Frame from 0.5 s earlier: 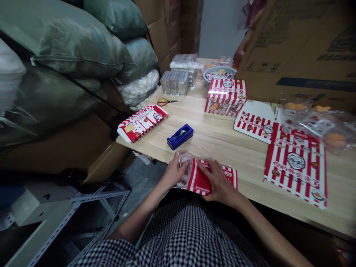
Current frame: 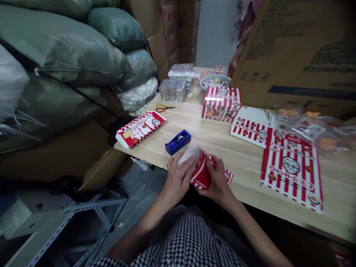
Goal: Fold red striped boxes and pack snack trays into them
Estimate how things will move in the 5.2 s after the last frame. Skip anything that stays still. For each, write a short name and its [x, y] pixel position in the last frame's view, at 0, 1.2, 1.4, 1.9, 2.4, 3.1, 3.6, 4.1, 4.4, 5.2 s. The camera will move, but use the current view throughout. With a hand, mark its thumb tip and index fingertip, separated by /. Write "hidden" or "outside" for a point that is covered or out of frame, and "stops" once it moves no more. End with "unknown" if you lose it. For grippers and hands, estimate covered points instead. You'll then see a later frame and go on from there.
clear plastic snack tray: [195, 158] [239, 163] [237, 158] [236, 157] [235, 156] [234, 155] hidden hidden hidden hidden
red striped snack box: [207, 171] [238, 166] [235, 163] [234, 163] [233, 162] [232, 162] [222, 205] [215, 210] stops
left hand: [192, 168]/[197, 157] [224, 157]/[226, 153] [224, 154]/[228, 153] [223, 149]/[224, 152] [221, 148]/[225, 141] [220, 148]/[226, 145] [217, 173]/[219, 170] [206, 177]/[211, 179] [210, 180]/[212, 178] [217, 180]/[221, 178]
right hand: [198, 185]/[205, 155] [254, 164]/[249, 162] [253, 160]/[248, 162] [253, 157]/[250, 163] [255, 157]/[249, 162] [255, 158]/[250, 155] [243, 183]/[238, 179] [233, 189]/[230, 186] [236, 189]/[228, 181] [229, 184]/[222, 178]

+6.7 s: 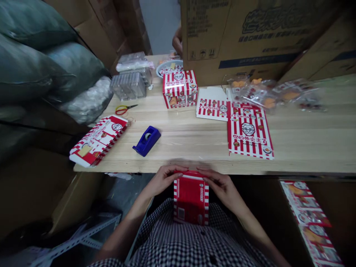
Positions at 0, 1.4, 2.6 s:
red striped snack box: [191, 199] [190, 184] [190, 153]
left hand: [183, 175]/[188, 171] [133, 152]/[136, 152] [187, 150]/[173, 136]
right hand: [206, 181]/[200, 173] [202, 168]/[199, 160] [198, 158]/[190, 149]

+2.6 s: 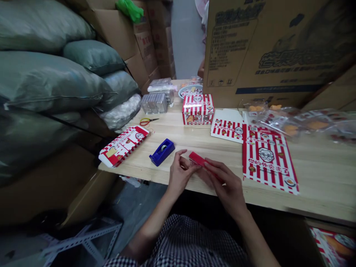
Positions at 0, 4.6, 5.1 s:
left hand: [200, 165]/[187, 151] outside/[164, 219] [135, 149]/[130, 142]

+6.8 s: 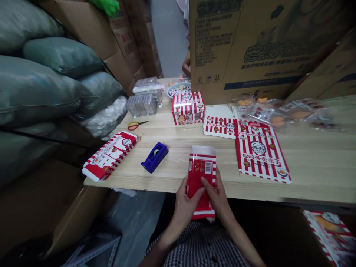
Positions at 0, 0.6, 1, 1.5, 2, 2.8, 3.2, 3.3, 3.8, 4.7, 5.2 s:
red striped snack box: [201, 182] [200, 194] [198, 198] [197, 199] [198, 203] [196, 218] [196, 216] [195, 215] [196, 216] [196, 218] [195, 223]
left hand: [203, 188]/[197, 176] [190, 179]/[190, 168] [192, 183]/[191, 175] [182, 175]/[177, 164] [184, 179]/[186, 174] [184, 184]/[185, 191] [182, 181]/[178, 169] [183, 181]/[181, 169] [185, 183]/[188, 176] [187, 182]/[191, 178] [186, 189]/[192, 184]
right hand: [205, 177]/[210, 164] [207, 188]/[205, 178] [211, 187]/[211, 172] [211, 184]/[211, 168] [211, 185]/[209, 175] [207, 187]/[207, 189] [206, 183]/[207, 182] [206, 183]/[209, 174] [206, 183]/[202, 176] [205, 182]/[199, 178] [207, 188]/[202, 184]

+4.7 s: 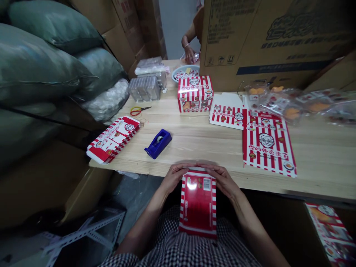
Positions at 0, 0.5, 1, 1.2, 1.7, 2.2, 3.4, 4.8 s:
red striped snack box: [199, 203] [197, 207] [197, 207] [198, 205] [198, 204] [198, 203] [201, 201] [204, 197]
left hand: [190, 170]/[195, 166] [189, 176]/[196, 171] [188, 175]/[194, 171] [185, 170]/[194, 169] [191, 171]/[196, 169] [193, 170]/[195, 170] [188, 186]/[199, 177] [189, 190]/[203, 183]
right hand: [209, 171]/[203, 166] [211, 176]/[205, 172] [210, 177]/[205, 172] [211, 176]/[204, 171] [207, 173]/[202, 170] [205, 171]/[200, 170] [219, 177]/[212, 170] [221, 190]/[214, 185]

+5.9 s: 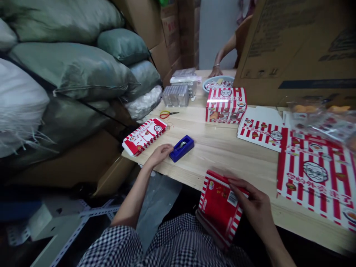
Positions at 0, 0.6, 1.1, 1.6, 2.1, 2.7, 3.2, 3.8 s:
red striped snack box: [221, 207] [220, 211] [224, 197] [228, 182] [238, 187] [228, 206] [226, 232] [227, 228]
left hand: [175, 149]/[173, 152] [168, 156]/[169, 157] [171, 157]/[172, 159] [224, 173]/[222, 183] [227, 166]/[218, 170] [233, 176]/[225, 150] [218, 188]/[221, 179] [223, 186]/[224, 169]
right hand: [233, 187]/[230, 184] [241, 192]/[241, 185] unknown

